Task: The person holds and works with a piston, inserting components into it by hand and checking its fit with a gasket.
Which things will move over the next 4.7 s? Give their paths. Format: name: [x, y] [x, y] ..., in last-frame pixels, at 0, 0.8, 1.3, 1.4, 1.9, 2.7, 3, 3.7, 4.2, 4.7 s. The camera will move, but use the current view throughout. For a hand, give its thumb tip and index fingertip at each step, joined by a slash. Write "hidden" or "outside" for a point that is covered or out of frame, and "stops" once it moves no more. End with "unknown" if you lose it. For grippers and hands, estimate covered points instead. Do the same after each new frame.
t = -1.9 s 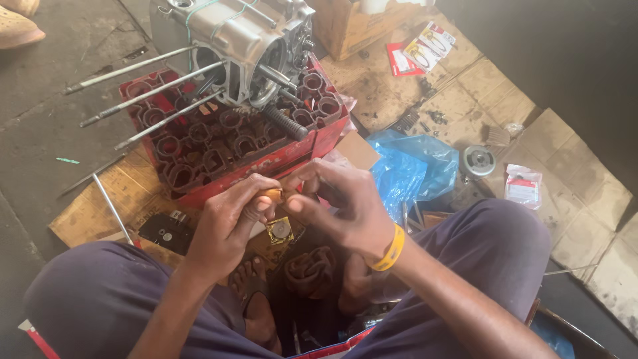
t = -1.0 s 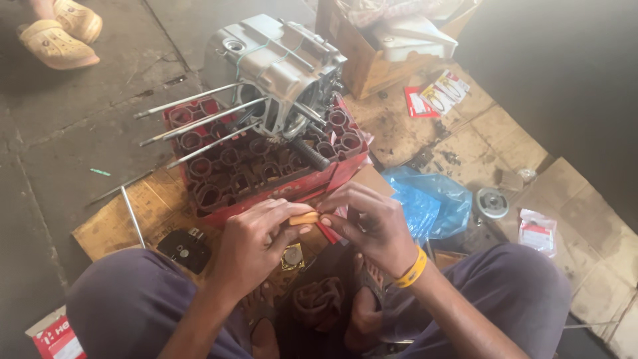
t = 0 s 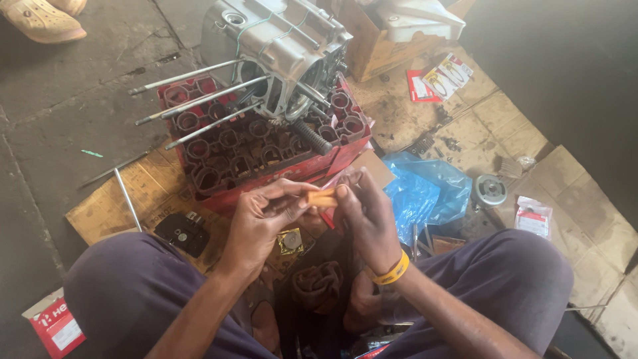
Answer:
orange paper wrapper: [322, 198] [316, 194] [312, 196] [321, 193] [339, 184] hidden hidden hidden hidden hidden
clear plastic bag: [344, 179] [344, 179] [344, 179] [344, 179] [344, 179] [344, 179] [344, 179] [337, 187] stops
left hand: [309, 200]/[318, 188] [312, 206]/[318, 193] [320, 199]/[319, 185] [314, 200]/[319, 182] [281, 188]/[287, 177] [308, 200]/[309, 182] [300, 191]/[302, 175] [305, 212]/[302, 208] [319, 196]/[308, 211] [318, 202]/[314, 204]
right hand: [340, 188]/[338, 188] [319, 205]/[325, 195] [325, 199]/[334, 192] [335, 192]/[342, 190] [357, 182]/[361, 183] [344, 210]/[340, 215] [344, 201]/[340, 199] [366, 186]/[368, 191] [371, 187]/[368, 192] [373, 205]/[363, 205]

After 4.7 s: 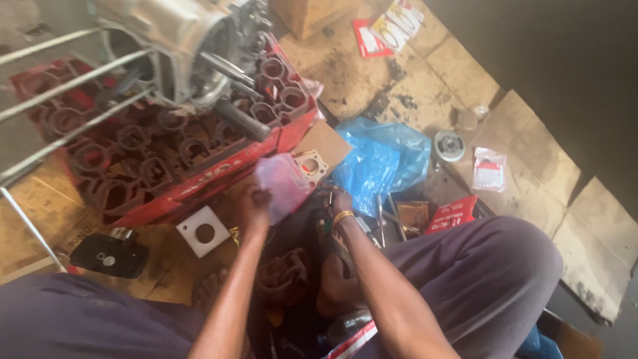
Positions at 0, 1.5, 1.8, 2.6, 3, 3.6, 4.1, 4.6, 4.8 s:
clear plastic bag: [281, 185] [156, 271] [143, 285] stops
small silver piston: [244, 233] [244, 233] [244, 233] [244, 233] [244, 233] [245, 223] [247, 214] [247, 205] [247, 205]
dirty brown rag: [283, 276] [283, 276] [283, 276] [277, 272] [275, 269] [169, 348] hidden hidden hidden
left hand: [269, 190]/[265, 193] [155, 287]/[152, 292] [223, 246]/[222, 250] [270, 241]/[270, 236] [280, 208]/[278, 196] [133, 265]/[184, 268] [176, 341]/[197, 342] [190, 355]/[196, 351] outside/[193, 352]
right hand: [333, 181]/[322, 182] [303, 175]/[303, 167] [315, 171]/[319, 165] [267, 194]/[268, 188] [279, 178]/[274, 182] [276, 195]/[271, 186] [254, 226]/[257, 200] [249, 238]/[245, 212] [252, 233]/[253, 218]

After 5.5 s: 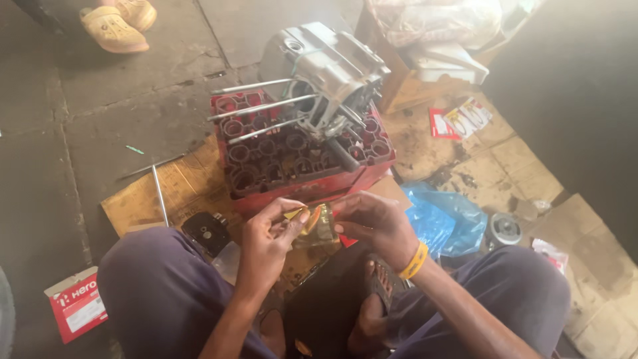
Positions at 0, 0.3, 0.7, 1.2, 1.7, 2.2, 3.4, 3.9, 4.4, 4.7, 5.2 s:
gold foil packet: [315, 225] [388, 298] hidden hidden hidden [327, 222] [302, 197] [325, 169] stops
left hand: [309, 216]/[310, 210] [316, 228]/[317, 220] [322, 231]/[323, 224] [332, 230]/[333, 225] [330, 224]/[330, 220] [325, 203]/[329, 204] [295, 185]/[298, 176] [323, 159]/[331, 146] [324, 165]/[334, 153] [319, 170]/[333, 152] [315, 174]/[332, 154]
right hand: [334, 229]/[329, 212] [387, 239]/[384, 217] [420, 170]/[411, 159] [369, 197]/[365, 183] [375, 190]/[365, 182] [341, 211]/[343, 205] [328, 262]/[321, 253] [339, 172]/[335, 162] [341, 178]/[336, 170] [341, 176]/[339, 167] [334, 176]/[335, 165]

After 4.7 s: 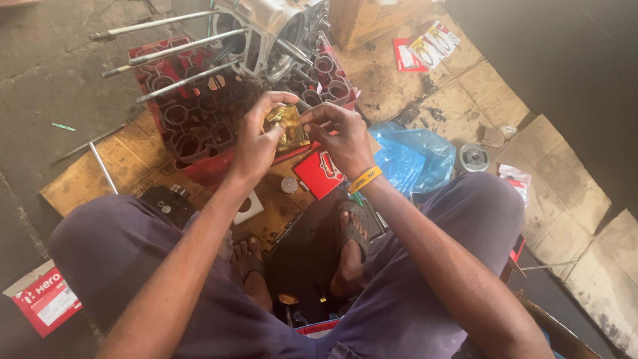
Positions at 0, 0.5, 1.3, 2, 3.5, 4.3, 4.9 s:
gold foil packet: [287, 128] [281, 129] [280, 134] [275, 200] [279, 205] stops
thin metal piston ring: hidden hidden [309, 125] [309, 198] [299, 212] stops
left hand: [281, 125]/[295, 102] [278, 130]/[293, 105] [274, 122]/[277, 116] [277, 202]/[278, 191] [282, 203]/[284, 201] [279, 199]/[280, 196] [275, 195]/[271, 197]
right hand: [308, 130]/[304, 119] [299, 130]/[299, 117] [327, 119]/[324, 119] [322, 193]/[319, 194] [310, 211]/[305, 208] [309, 204]/[305, 206] [308, 204]/[307, 205]

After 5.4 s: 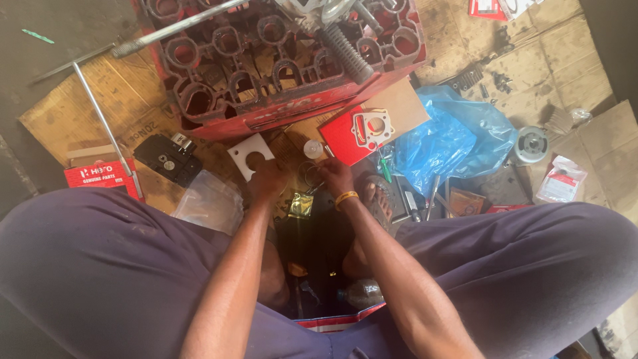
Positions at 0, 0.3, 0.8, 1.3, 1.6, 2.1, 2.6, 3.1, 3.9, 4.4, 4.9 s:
thin metal piston ring: [314, 177] [313, 174] [317, 166] [318, 162] [317, 162] [325, 162] [316, 170] [310, 172] [306, 165] stops
left hand: [286, 165]/[284, 168] [290, 167]/[289, 155] [298, 170]/[302, 162] [291, 158]/[294, 155] [294, 149]/[296, 146] [291, 150]/[294, 147] [282, 147]/[288, 142] [283, 149]/[286, 144] [287, 155]/[291, 153] [282, 153]/[287, 152] [279, 149]/[280, 150]
right hand: [320, 170]/[318, 166] [320, 167]/[318, 165] [328, 159]/[324, 156] [332, 158]/[328, 153] [327, 159]/[324, 155] [330, 156]/[326, 151] [322, 164]/[320, 159] [303, 174]/[305, 157] [314, 158]/[317, 155] [315, 160]/[316, 155] [319, 157]/[320, 153]

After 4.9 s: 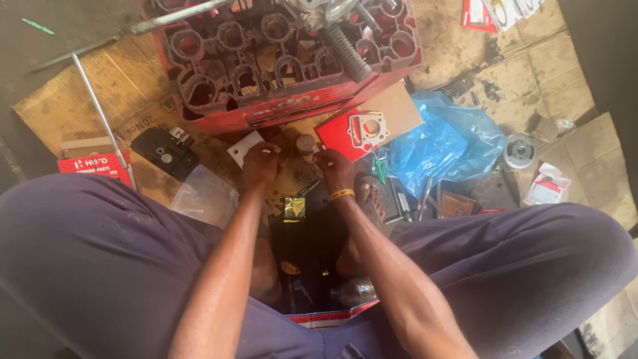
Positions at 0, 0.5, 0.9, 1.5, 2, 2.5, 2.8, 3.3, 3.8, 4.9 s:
thin metal piston ring: [304, 165] [306, 156] [344, 117] [428, 212] [420, 224] [422, 214] [429, 229] [410, 200] [411, 203] [420, 207]
left hand: [276, 150]/[278, 151] [293, 145]/[292, 141] [307, 116]/[321, 105] [409, 239]/[432, 225] [388, 230]/[408, 217] [404, 240]/[420, 223] [424, 262]/[458, 252] [385, 211]/[403, 193] [399, 219]/[406, 203] [396, 225]/[417, 212]
right hand: [316, 159]/[317, 155] [317, 148]/[317, 143] [367, 123]/[368, 115] [440, 205]/[452, 194] [447, 223]/[457, 203] [445, 215]/[448, 192] [406, 228]/[401, 199] [411, 207]/[421, 187] [433, 203]/[431, 183] [433, 207]/[440, 189]

